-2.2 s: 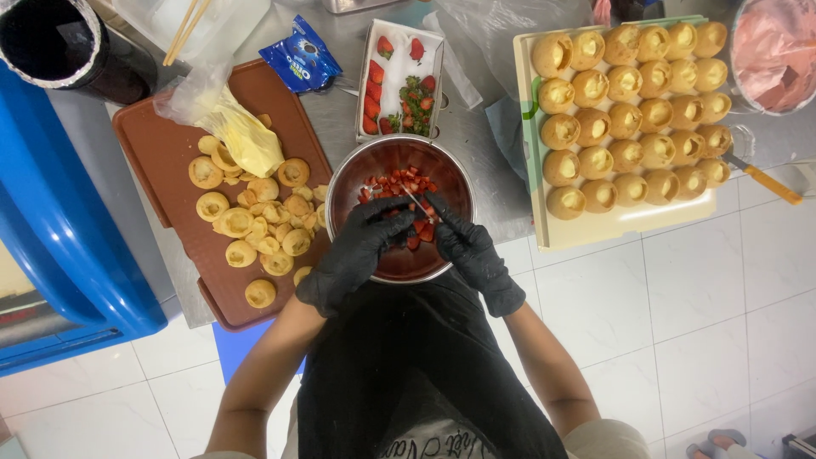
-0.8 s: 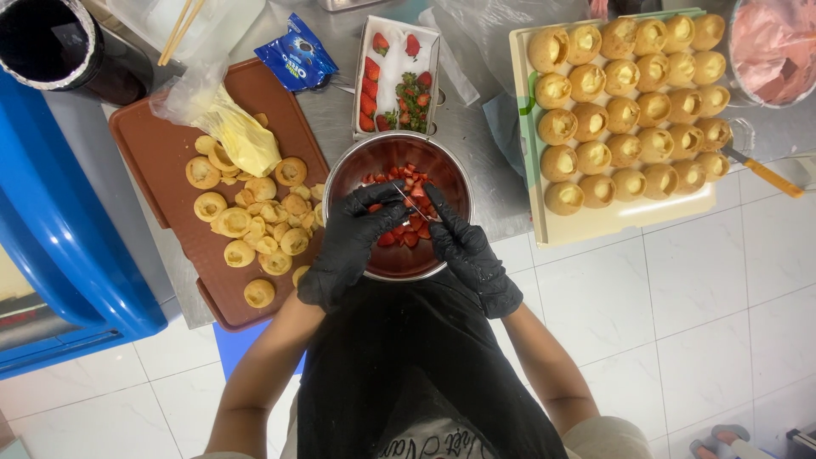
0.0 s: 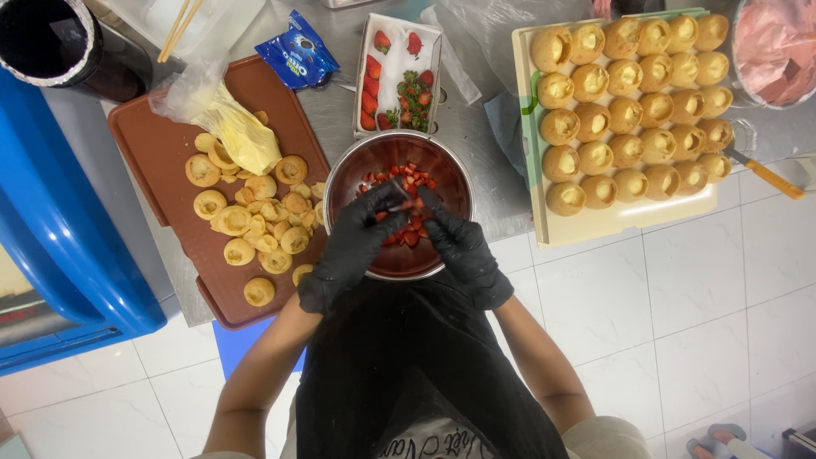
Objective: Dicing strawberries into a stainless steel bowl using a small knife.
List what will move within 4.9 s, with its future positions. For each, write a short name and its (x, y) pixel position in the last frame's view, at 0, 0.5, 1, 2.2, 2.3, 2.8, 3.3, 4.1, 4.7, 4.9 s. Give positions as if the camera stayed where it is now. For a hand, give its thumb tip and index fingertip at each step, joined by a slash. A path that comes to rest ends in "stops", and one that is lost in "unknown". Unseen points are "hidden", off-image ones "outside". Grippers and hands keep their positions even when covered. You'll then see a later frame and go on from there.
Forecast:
small paring knife: (416, 207) (425, 211) (407, 231) (419, 214) (415, 224) (418, 213) (414, 204) (413, 214) (410, 204) (420, 203)
strawberry piece: (388, 213) (383, 211) (399, 219) (406, 219) (397, 227) (401, 218) (406, 210) (399, 201) (407, 197) (380, 202)
left hand: (405, 218)/(404, 186) (395, 221)/(383, 161) (396, 236)/(404, 157) (401, 230)/(406, 171) (386, 225)/(418, 204) (396, 207)/(411, 198) (404, 211)/(417, 201) (391, 204)/(400, 190) (403, 217)/(407, 190) (392, 206)/(389, 171)
right hand: (426, 228)/(426, 194) (441, 229)/(430, 197) (429, 251)/(415, 218) (432, 235)/(430, 202) (440, 245)/(427, 214) (437, 241)/(433, 192) (426, 230)/(429, 191) (432, 239)/(431, 193) (422, 227)/(420, 192) (432, 222)/(429, 186)

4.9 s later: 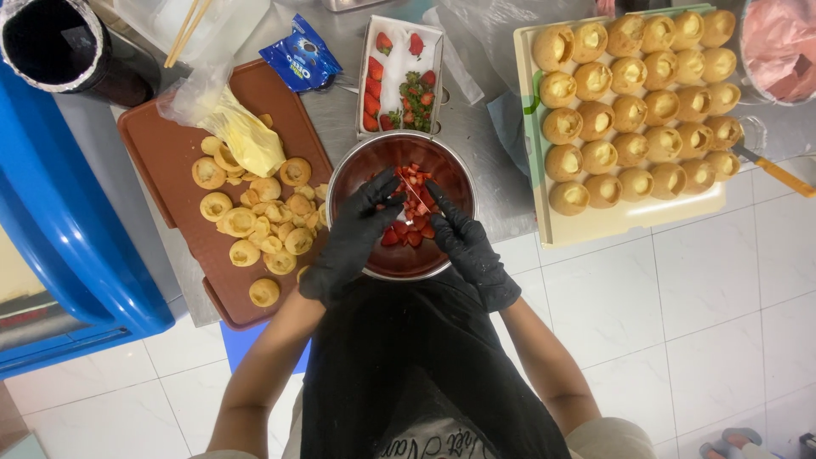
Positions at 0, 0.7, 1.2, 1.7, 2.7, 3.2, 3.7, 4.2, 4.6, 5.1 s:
small paring knife: (425, 205) (418, 206) (417, 207) (415, 201) (462, 189) (433, 199) (427, 204) (431, 208) (433, 212) (414, 204)
strawberry piece: (384, 205) (401, 198) (414, 197) (414, 194) hidden hidden hidden hidden hidden hidden
strawberry piece: hidden hidden hidden hidden hidden (426, 183) (428, 201) (423, 203) (418, 194) (417, 206)
left hand: (396, 209)/(393, 174) (406, 209)/(406, 167) (403, 201)/(414, 177) (409, 211)/(408, 176) (428, 209)/(428, 183) (423, 196)/(429, 171) (427, 214)/(428, 184) (414, 215)/(422, 187) (416, 205)/(420, 180) (412, 216)/(415, 191)
right hand: (436, 225)/(433, 189) (433, 230)/(433, 195) (437, 236)/(443, 190) (424, 225)/(425, 191) (476, 208)/(463, 194) (445, 225)/(446, 190) (438, 233)/(450, 190) (449, 222)/(437, 228) (445, 233)/(444, 194) (427, 230)/(430, 196)

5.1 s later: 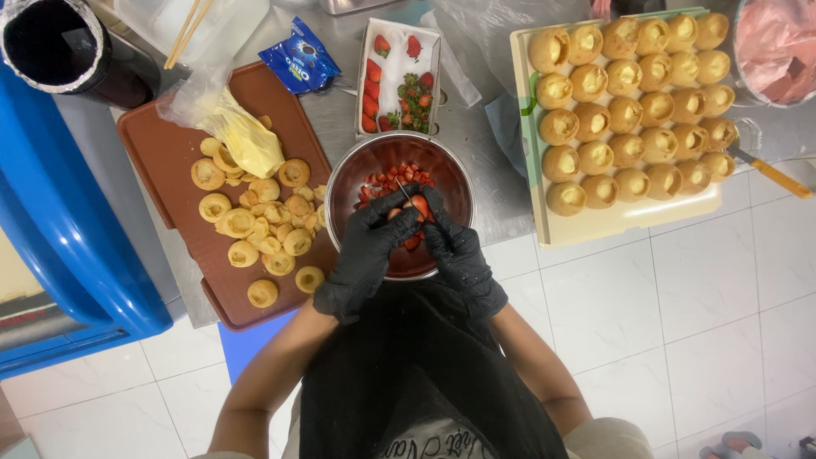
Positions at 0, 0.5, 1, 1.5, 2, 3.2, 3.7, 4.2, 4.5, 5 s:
small paring knife: (413, 204) (432, 211) (423, 217) (426, 208) (422, 216) (417, 220) (425, 207) (417, 220) (417, 215) (434, 208)
strawberry piece: (416, 207) (418, 213) (404, 207) (403, 210) (392, 208) (384, 211) (383, 216) (381, 214) (384, 220) (379, 198)
left hand: (411, 216)/(414, 191) (408, 209)/(416, 193) (414, 218)/(422, 197) (413, 219)/(424, 200) (410, 221)/(416, 204) (406, 220)/(415, 206) (407, 225)/(421, 211) (405, 224)/(414, 214) (409, 230)/(418, 220) (384, 204)/(390, 167)
right hand: (426, 230)/(428, 197) (441, 232)/(442, 190) (444, 239)/(439, 201) (441, 232)/(438, 198) (438, 236)/(435, 201) (433, 236)/(427, 197) (439, 230)/(436, 197) (434, 239)/(427, 204) (430, 239)/(425, 204) (452, 225)/(441, 193)

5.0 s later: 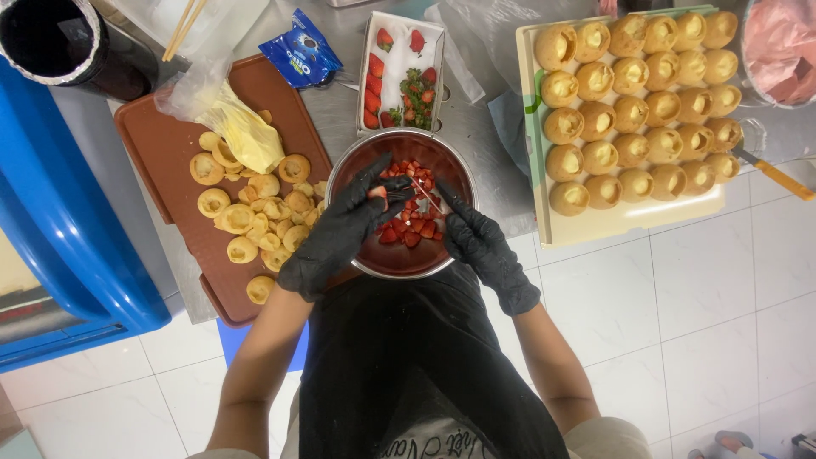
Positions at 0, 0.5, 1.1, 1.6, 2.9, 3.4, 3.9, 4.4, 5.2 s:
small paring knife: (435, 204) (416, 206) (418, 203) (435, 201) (420, 214) (425, 205) (417, 209) (414, 212) (449, 190)
strawberry piece: (379, 194) (410, 204) (420, 203) (423, 205) (395, 206) (393, 200) (409, 208) (405, 199) hidden
left hand: (385, 200)/(390, 162) (407, 207)/(415, 170) (422, 211)/(407, 160) (412, 213)/(417, 186) (408, 215)/(412, 184) (389, 206)/(397, 168) (411, 217)/(417, 180) (406, 214)/(404, 172) (379, 198)/(382, 182)
right hand: (453, 222)/(442, 189) (433, 236)/(429, 203) (429, 230)/(434, 194) (444, 222)/(448, 178) (439, 237)/(433, 197) (442, 225)/(439, 190) (430, 230)/(436, 186) (430, 234)/(431, 191) (463, 208)/(448, 195)

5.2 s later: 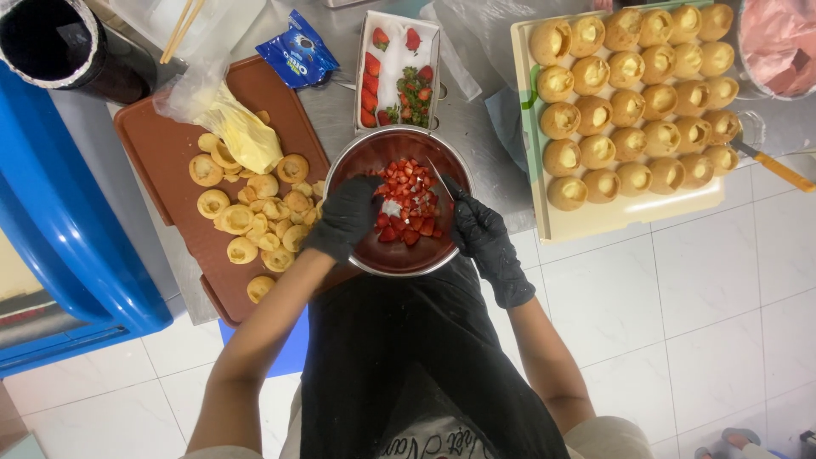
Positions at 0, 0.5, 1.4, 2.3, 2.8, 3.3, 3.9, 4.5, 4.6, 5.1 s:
small paring knife: (446, 189) (444, 196) (416, 197) (424, 212) (414, 206) (425, 217) (427, 213) (421, 212) (420, 212) (415, 208)
strawberry piece: hidden (396, 186) (420, 199) (412, 197) (413, 205) (403, 222) (403, 223) (392, 207) stops
left hand: (377, 198)/(380, 181) (402, 199)/(399, 169) (417, 216)/(415, 191) (414, 212)/(418, 184) (413, 219)/(418, 195) (394, 208)/(418, 203) (410, 207)/(421, 202) (405, 213)/(411, 198) (405, 212)/(411, 203) (409, 216)/(420, 208)
right hand: (460, 207)/(446, 193) (458, 216)/(448, 196) (433, 232)/(437, 181) (439, 234)/(439, 194) (433, 236)/(433, 196) (448, 232)/(429, 208) (445, 238)/(440, 193) (448, 246)/(439, 196) (448, 245)/(439, 197) (435, 235)/(429, 200)

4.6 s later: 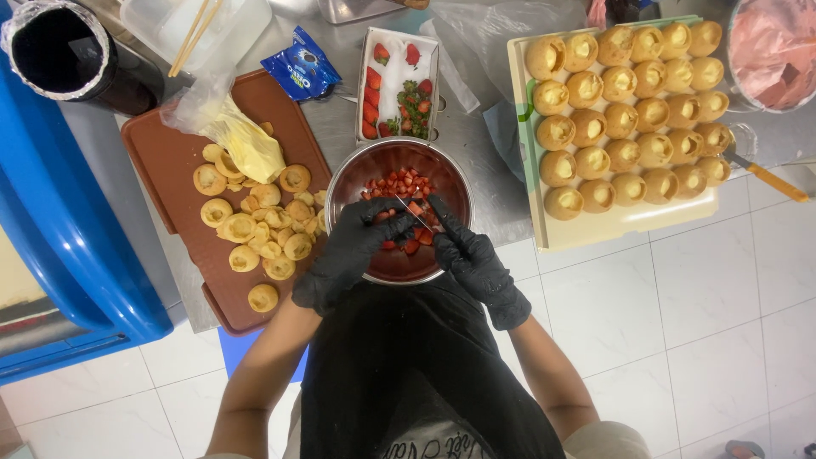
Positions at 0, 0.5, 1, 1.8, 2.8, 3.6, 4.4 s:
small paring knife: (421, 219) (416, 215) (435, 206) (410, 218) (416, 233) (444, 201) (425, 218)
strawberry piece: (393, 214) (393, 219) (376, 204) (389, 217) (405, 219) hidden hidden
left hand: (407, 218)/(412, 210) (410, 222)/(421, 215) (389, 213)/(396, 184) (402, 230)/(408, 180) (396, 228)/(405, 221) (394, 198)/(399, 196) (411, 219)/(418, 210)
right hand: (448, 252)/(440, 204) (435, 241)/(430, 207) (455, 226)/(446, 196) (425, 237)/(426, 194) (423, 247)/(422, 203) (455, 217)/(448, 193) (440, 237)/(437, 199)

